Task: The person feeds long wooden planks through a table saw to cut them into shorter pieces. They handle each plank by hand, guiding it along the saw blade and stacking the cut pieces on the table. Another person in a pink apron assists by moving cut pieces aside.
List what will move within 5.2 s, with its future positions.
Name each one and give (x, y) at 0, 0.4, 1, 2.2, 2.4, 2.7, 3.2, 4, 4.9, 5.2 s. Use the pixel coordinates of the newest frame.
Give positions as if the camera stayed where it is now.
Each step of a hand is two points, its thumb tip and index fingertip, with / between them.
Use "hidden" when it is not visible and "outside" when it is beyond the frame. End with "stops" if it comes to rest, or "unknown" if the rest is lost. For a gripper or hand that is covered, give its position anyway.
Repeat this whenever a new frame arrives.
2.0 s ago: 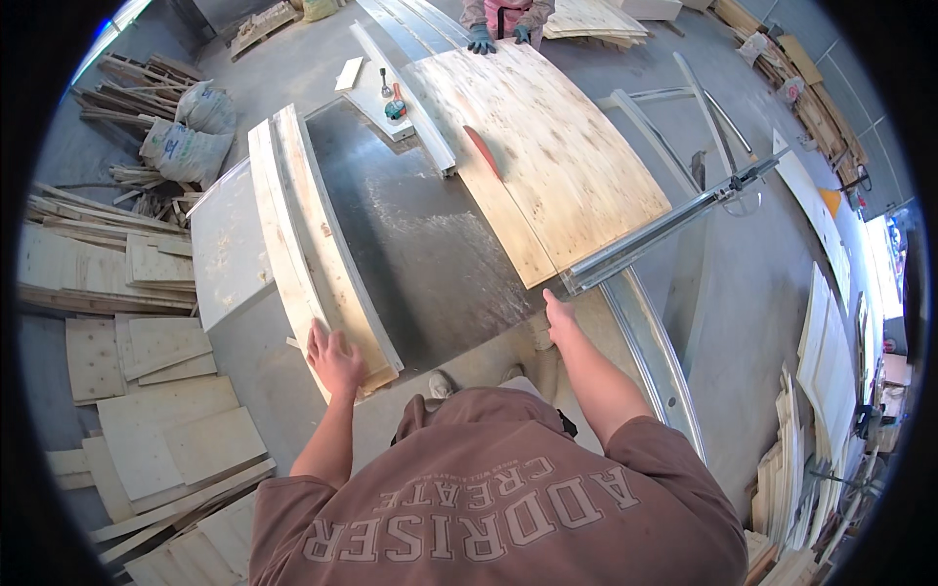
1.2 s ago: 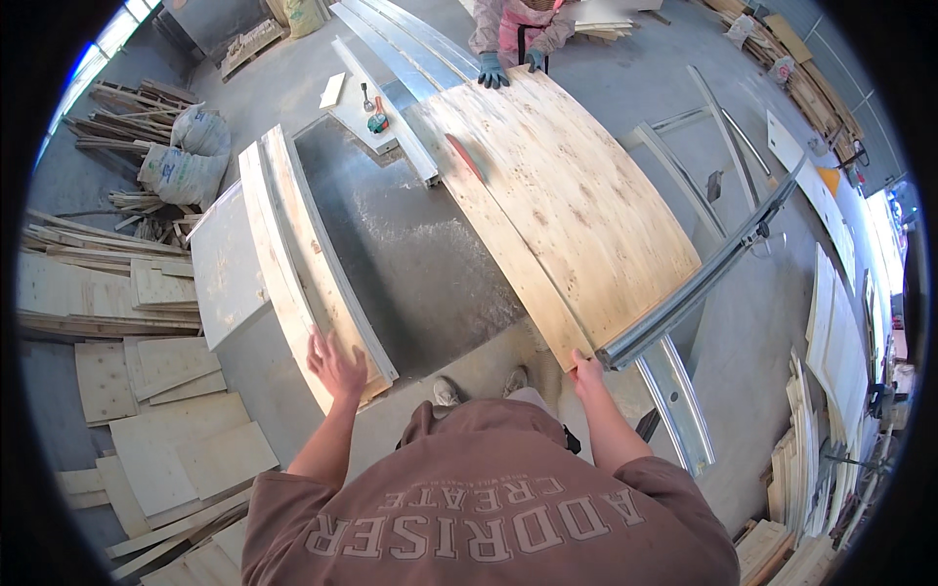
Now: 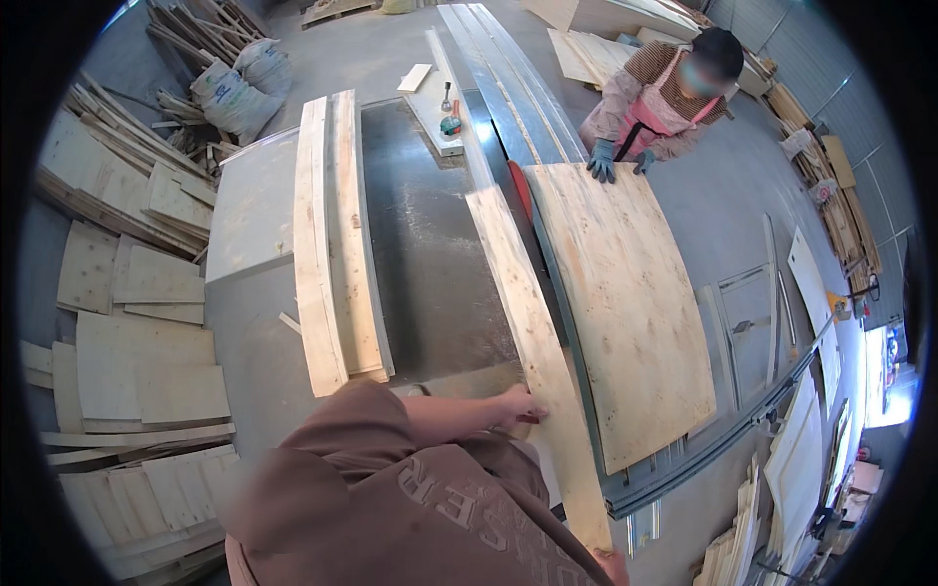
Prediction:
long plywood strip: (536, 337) (420, 217) (356, 234) (353, 250) (351, 255) (350, 272) (342, 273) stops
left hand: (548, 410)/(550, 400) (399, 224)/(380, 210) (353, 336)/(309, 313) (347, 374)/(304, 345) (346, 384)/(303, 354) (344, 395)/(303, 366) (343, 407)/(300, 377) (341, 415)/(299, 386) (335, 414)/(293, 385) (333, 412)/(292, 382)
right hand: (591, 544)/(592, 540) (486, 379)/(482, 359) (382, 376)/(406, 355) (361, 417)/(396, 359) (365, 427)/(395, 368) (388, 433)/(390, 393) (378, 450)/(386, 402) (375, 458)/(386, 413) (369, 454)/(379, 410) (369, 452)/(380, 409)

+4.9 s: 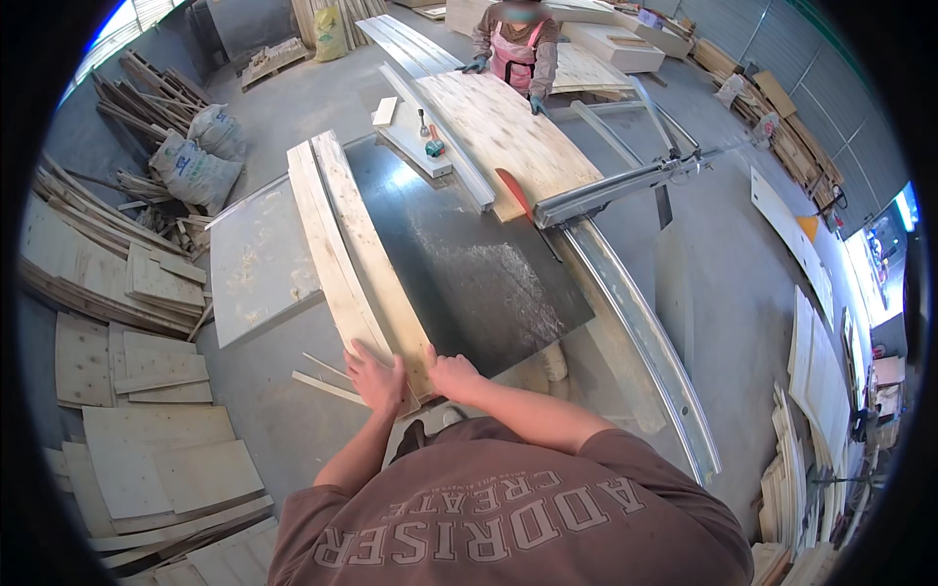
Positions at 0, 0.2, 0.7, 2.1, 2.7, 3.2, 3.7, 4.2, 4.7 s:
long plywood strip: (365, 255) (365, 255) (362, 252) (370, 232) (370, 232) (370, 232) hidden hidden hidden
long plywood strip: hidden (479, 168) (479, 168) (544, 223) (556, 251) (478, 151) (387, 175) (365, 198) (362, 196)
left hand: (395, 359)/(352, 342) (394, 356)/(350, 340) (392, 352)/(348, 336) (527, 292)/(516, 289) (560, 323)/(559, 318) (440, 212)/(430, 210) (436, 266)/(403, 241) (408, 257)/(387, 229) (403, 254)/(378, 232)
right hand: (434, 395)/(432, 346) (433, 393)/(433, 346) (430, 386)/(428, 342) (592, 358)/(590, 361) (641, 421)/(641, 416) (556, 306)/(550, 301) (442, 324)/(446, 331) (443, 328)/(453, 329) (421, 317)/(435, 309)

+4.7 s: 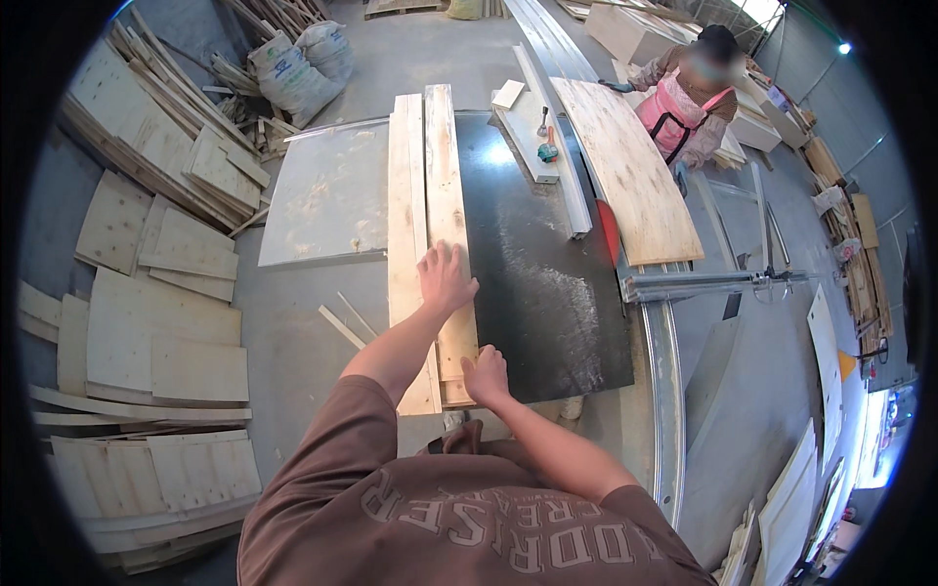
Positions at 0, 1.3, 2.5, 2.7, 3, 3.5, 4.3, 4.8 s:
long plywood strip: (447, 227) (439, 237) (418, 232) stops
long plywood strip: hidden hidden hidden hidden (604, 194) (604, 194) (607, 300) (617, 313)
left hand: (472, 282)/(455, 246) (464, 313)/(464, 289) (442, 368)/(429, 334) (441, 370)/(427, 335) (437, 372)/(425, 338) (435, 374)/(422, 340) (436, 361)/(424, 329) (532, 345)/(529, 321)
right hand: (461, 363)/(480, 357) (529, 410)/(533, 414) (527, 444)/(540, 412) (529, 446)/(538, 414) (525, 449)/(536, 416) (523, 450)/(534, 419) (605, 407)/(604, 411) (606, 433)/(604, 439)

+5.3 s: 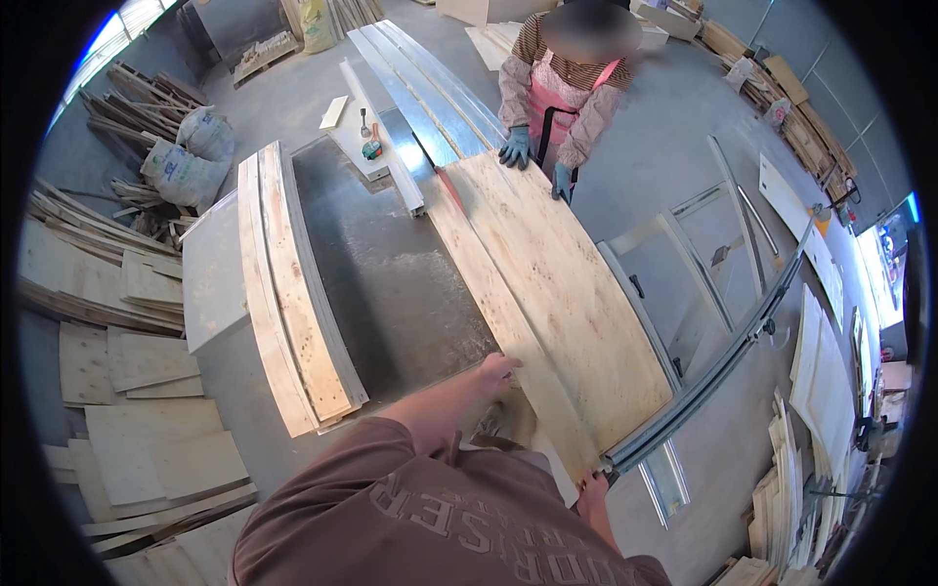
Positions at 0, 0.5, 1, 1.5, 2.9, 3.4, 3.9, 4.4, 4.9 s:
long plywood strip: (506, 322) (469, 322) (333, 241) (297, 256) (300, 291) (305, 291) (317, 307) (333, 317) (328, 310)
left hand: (521, 363)/(518, 364) (513, 388)/(514, 377) (313, 264)/(288, 257) (312, 317)/(278, 295) (336, 397)/(307, 368) (332, 436)/(295, 411) (349, 466)/(307, 445) (356, 475)/(313, 458) (349, 471)/(306, 459)
right hand: (587, 468)/(586, 471) (610, 503)/(615, 493) (372, 362)/(374, 359) (328, 391)/(332, 388) (362, 457)/(366, 454) (373, 466)/(364, 440) (365, 496)/(385, 446) (376, 506)/(394, 455) (369, 502)/(390, 448)

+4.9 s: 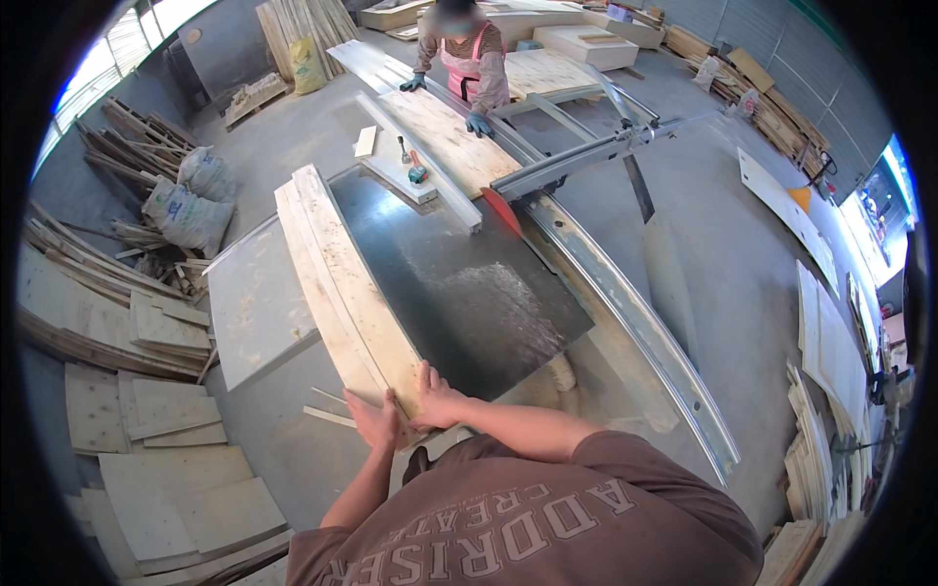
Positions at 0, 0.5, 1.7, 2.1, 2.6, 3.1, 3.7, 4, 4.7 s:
long plywood strip: hidden (420, 145) (420, 145) (459, 173) (466, 186) (469, 187) (468, 182) (437, 184) (353, 163)
left hand: (389, 392)/(344, 391) (378, 382)/(333, 381) (348, 336)/(309, 337) (337, 313)/(306, 303) (397, 269)/(384, 257) (438, 236)/(433, 226) (510, 247)/(511, 253) (485, 256)/(487, 261) (361, 232)/(343, 222)
right hand: (411, 426)/(428, 361) (400, 418)/(417, 352) (479, 291)/(495, 294) (525, 278)/(531, 290) (533, 294)/(539, 297) (553, 313)/(558, 314) (597, 356)/(600, 356) (585, 357)/(588, 358) (414, 270)/(414, 277)

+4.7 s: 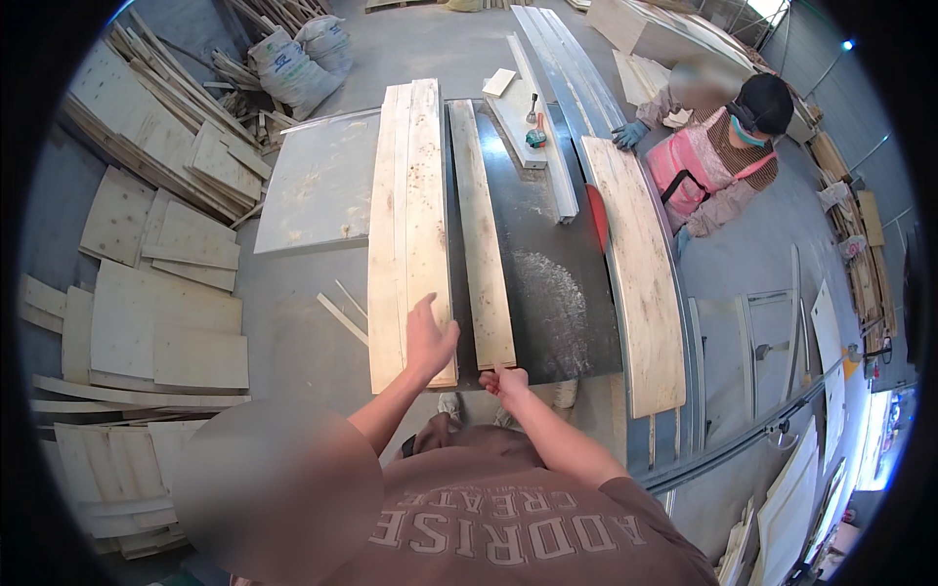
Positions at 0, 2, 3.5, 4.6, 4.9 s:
long plywood strip: (481, 231) (490, 305) stops
left hand: (454, 326)/(434, 294) (449, 424)/(434, 397) stops
right hand: (494, 363)/(491, 370) (509, 458)/(518, 467) (514, 464)/(523, 471) (575, 429)/(577, 435) (602, 420)/(601, 429)

